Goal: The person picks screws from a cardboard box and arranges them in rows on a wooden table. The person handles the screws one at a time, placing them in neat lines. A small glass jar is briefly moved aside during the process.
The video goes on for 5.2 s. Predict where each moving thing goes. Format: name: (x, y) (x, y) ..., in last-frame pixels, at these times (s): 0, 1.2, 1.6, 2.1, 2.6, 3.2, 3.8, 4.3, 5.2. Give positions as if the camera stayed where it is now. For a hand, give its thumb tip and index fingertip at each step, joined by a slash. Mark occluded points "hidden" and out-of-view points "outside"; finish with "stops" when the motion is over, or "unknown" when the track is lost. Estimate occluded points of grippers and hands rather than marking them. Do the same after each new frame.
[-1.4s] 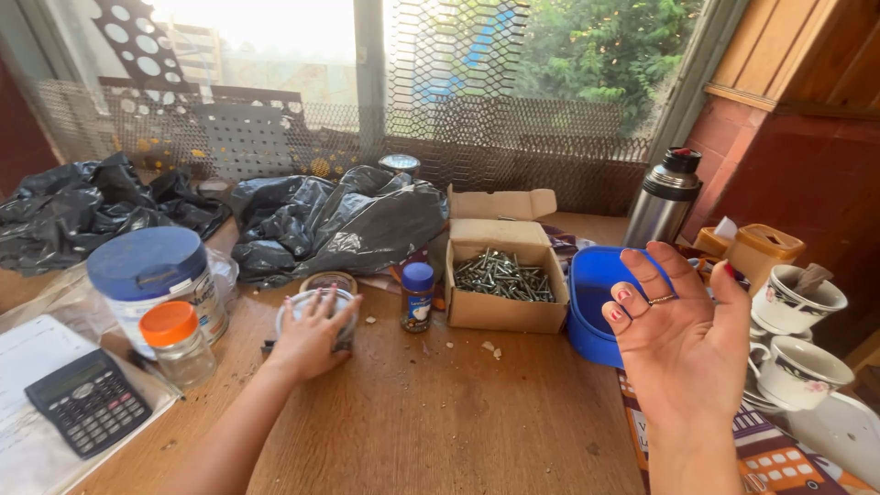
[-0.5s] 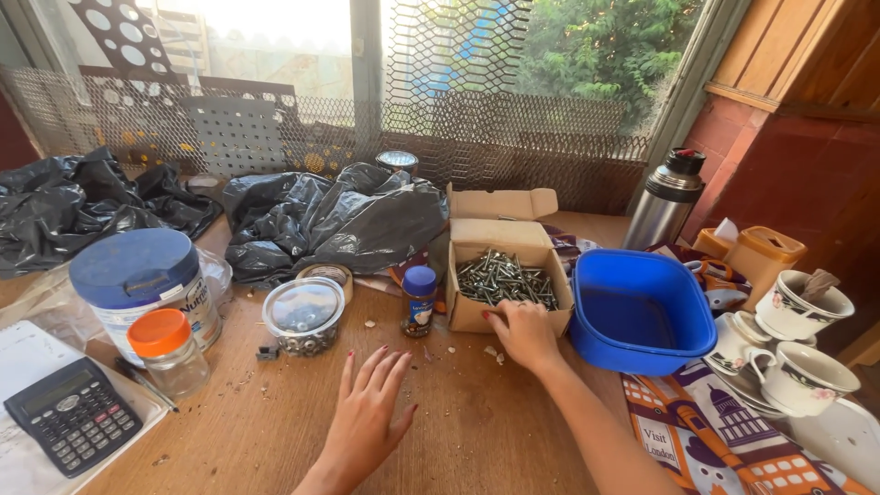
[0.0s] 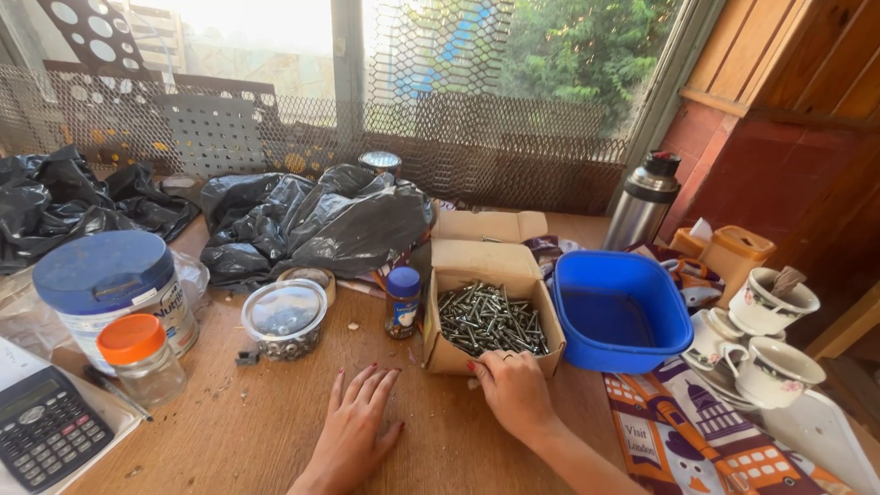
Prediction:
silver screw: hidden (414, 409) (379, 377) (302, 365) (270, 375) (272, 386) stops
silver screw: hidden hidden hidden hidden (482, 290) (388, 373) stops
left hand: (399, 424)/(396, 373) (415, 415)/(419, 400) (385, 403)/(388, 387) (305, 378)/(306, 370) (277, 385)/(276, 378) (285, 349)/(270, 340) (308, 357)/(302, 341) (372, 395)/(376, 389) (382, 386)/(384, 370)
right hand: (475, 364)/(480, 374) (415, 397)/(416, 397) (435, 328)/(432, 332) (473, 311)/(478, 304) (484, 288)/(487, 284) (386, 376)/(386, 365) (393, 371)/(396, 340) (470, 316)/(473, 311) (394, 391)/(384, 381)

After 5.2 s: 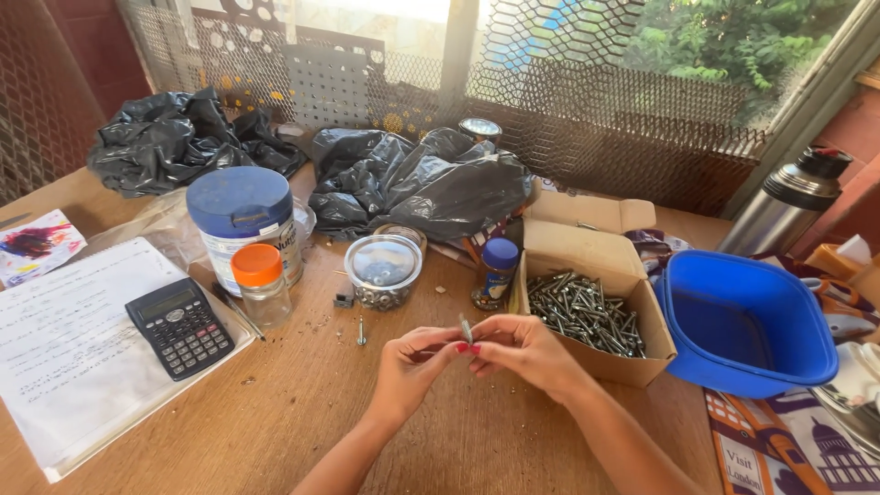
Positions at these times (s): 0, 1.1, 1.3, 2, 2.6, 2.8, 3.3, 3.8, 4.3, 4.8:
silver screw: (466, 331) (472, 339) (474, 338) (474, 338) (474, 338) (474, 338) (474, 338) (474, 338) (474, 338) (466, 349)
silver screw: hidden hidden hidden (557, 279) (471, 347) (452, 338) (451, 338) stops
left hand: (462, 349)/(465, 334) (452, 349)/(454, 342) (450, 345)/(446, 329) (443, 334)/(442, 321) (470, 359)/(473, 352) (451, 356)/(455, 343) (444, 346)/(447, 340) (444, 348)/(442, 344) stops
right hand: (473, 356)/(463, 344) (571, 278)/(566, 266) (566, 291)/(563, 285) (564, 283)/(562, 285) (473, 346)/(471, 344) (487, 332)/(481, 326) (560, 281)/(555, 283) (560, 291)/(557, 290) (500, 352)/(494, 359) (472, 352)/(473, 348)

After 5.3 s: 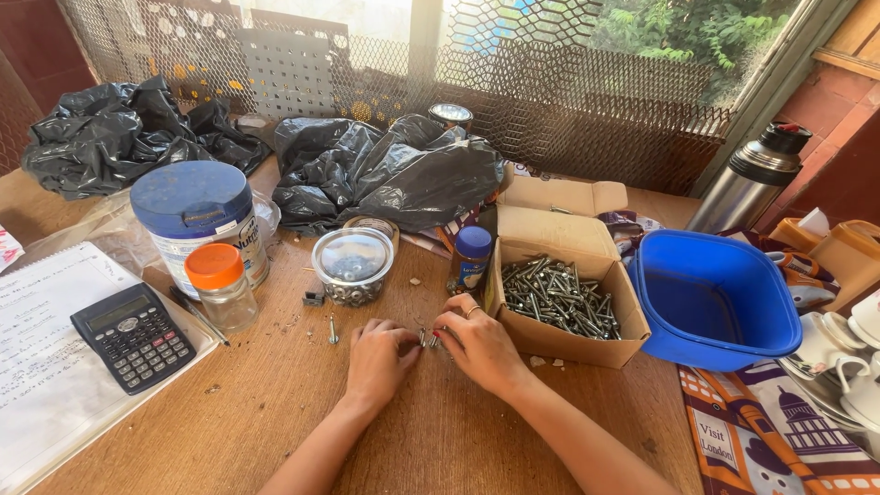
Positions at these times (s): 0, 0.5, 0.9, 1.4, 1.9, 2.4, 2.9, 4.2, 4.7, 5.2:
silver screw: hidden hidden hidden hidden (486, 289) (442, 337) (408, 342) stops
silver screw: hidden hidden hidden hidden hidden hidden hidden (510, 276) (437, 333) (360, 301)
left hand: (420, 348)/(419, 342) (421, 350)/(419, 332) (408, 333)/(412, 309) (407, 330)/(409, 312) (427, 327)/(428, 318) (439, 346)/(441, 335) (404, 350)/(408, 340) (399, 326)/(408, 313) (436, 337)/(434, 323) (367, 301)/(361, 289)
right hand: (441, 332)/(440, 328) (467, 308)/(461, 290) (546, 287)/(546, 289) (543, 296)/(538, 292) (495, 289)/(492, 286) (444, 342)/(438, 334) (526, 283)/(518, 273) (513, 288)/(509, 275) (444, 351)/(434, 339) (470, 326)/(459, 314)

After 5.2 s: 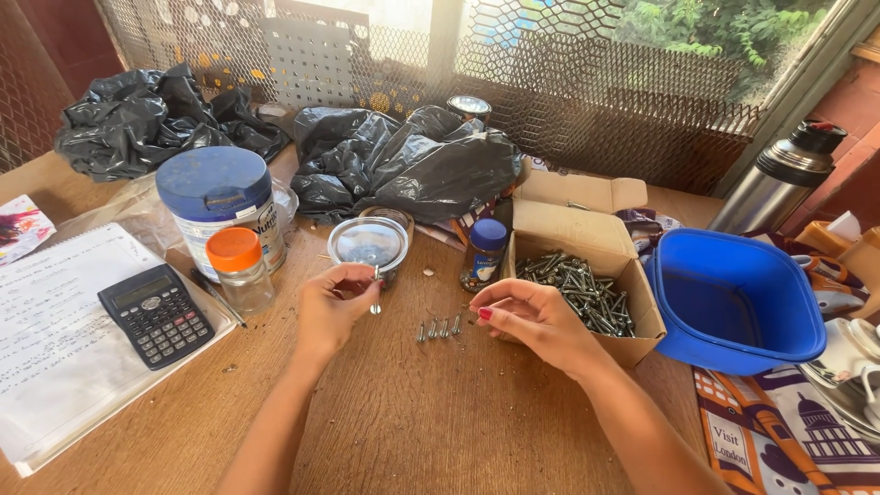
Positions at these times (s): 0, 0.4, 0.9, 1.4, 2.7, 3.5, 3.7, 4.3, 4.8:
silver screw: (375, 289) (388, 304) (415, 342) (483, 392) (513, 410) stops
silver screw: hidden hidden hidden hidden (565, 273) (491, 366) (500, 400) (503, 407) (407, 308)
left hand: (382, 289)/(377, 277) (386, 299)/(384, 290) (410, 333)/(419, 327) (486, 387)/(481, 385) (512, 425)/(514, 412) (497, 384)/(496, 376) (504, 415)/(503, 408) (502, 420)/(505, 412) (415, 318)/(416, 313)
right hand: (484, 316)/(474, 305) (513, 300)/(502, 289) (557, 291)/(548, 280) (560, 276)/(559, 274) (584, 262)/(579, 249) (499, 364)/(491, 361) (517, 415)/(509, 381) (519, 405)/(522, 406) (539, 381)/(529, 358)

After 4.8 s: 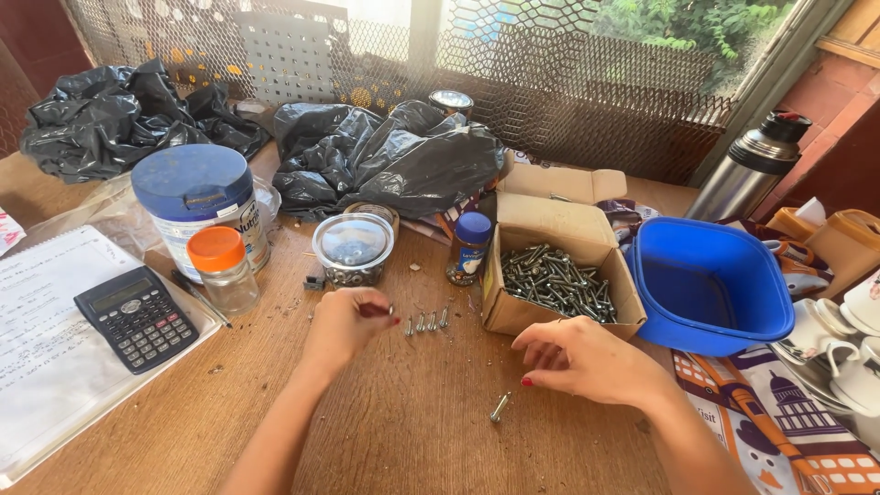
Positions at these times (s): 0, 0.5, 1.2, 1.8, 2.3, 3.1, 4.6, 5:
silver screw: (390, 311) (376, 307) (318, 315) stops
silver screw: hidden hidden hidden hidden hidden hidden (381, 271) (359, 288)
left hand: (398, 320)/(399, 316) (372, 308)/(379, 297) (311, 315)/(315, 302) (314, 264)/(309, 245) (432, 339)/(433, 314) (436, 346)/(438, 327) (383, 289)/(387, 281) (361, 295)/(361, 285)
right hand: (526, 381)/(516, 358) (530, 373)/(512, 352) (528, 367)/(516, 350) (553, 285)/(553, 277) (537, 301)/(545, 284) (567, 302)/(557, 289) (486, 321)/(478, 312) (495, 318)/(485, 311)

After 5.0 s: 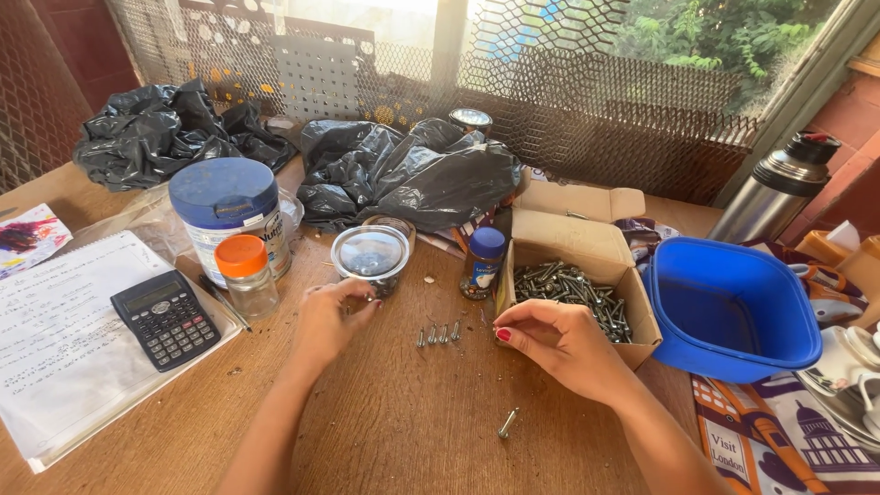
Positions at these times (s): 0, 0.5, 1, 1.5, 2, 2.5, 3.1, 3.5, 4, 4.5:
silver screw: (374, 300) (366, 326) stops
silver screw: hidden hidden hidden hidden hidden (522, 314) (487, 372) (409, 318) (406, 340) hidden
left hand: (376, 306)/(376, 297) (371, 317)/(369, 314) (376, 316)/(367, 304) (449, 338)/(442, 315) (467, 363)/(463, 341) (458, 349)/(461, 336) (490, 388)/(493, 378) (404, 326)/(409, 319) (403, 348)/(404, 341) (427, 331)/(426, 312)
right hand: (503, 334)/(494, 326) (515, 331)/(504, 326) (540, 312)/(527, 300) (569, 304)/(567, 296) (565, 317)/(571, 323) (537, 307)/(530, 312) (494, 370)/(492, 371) (520, 340)/(510, 336) (555, 310)/(547, 302) (588, 309)/(587, 307)

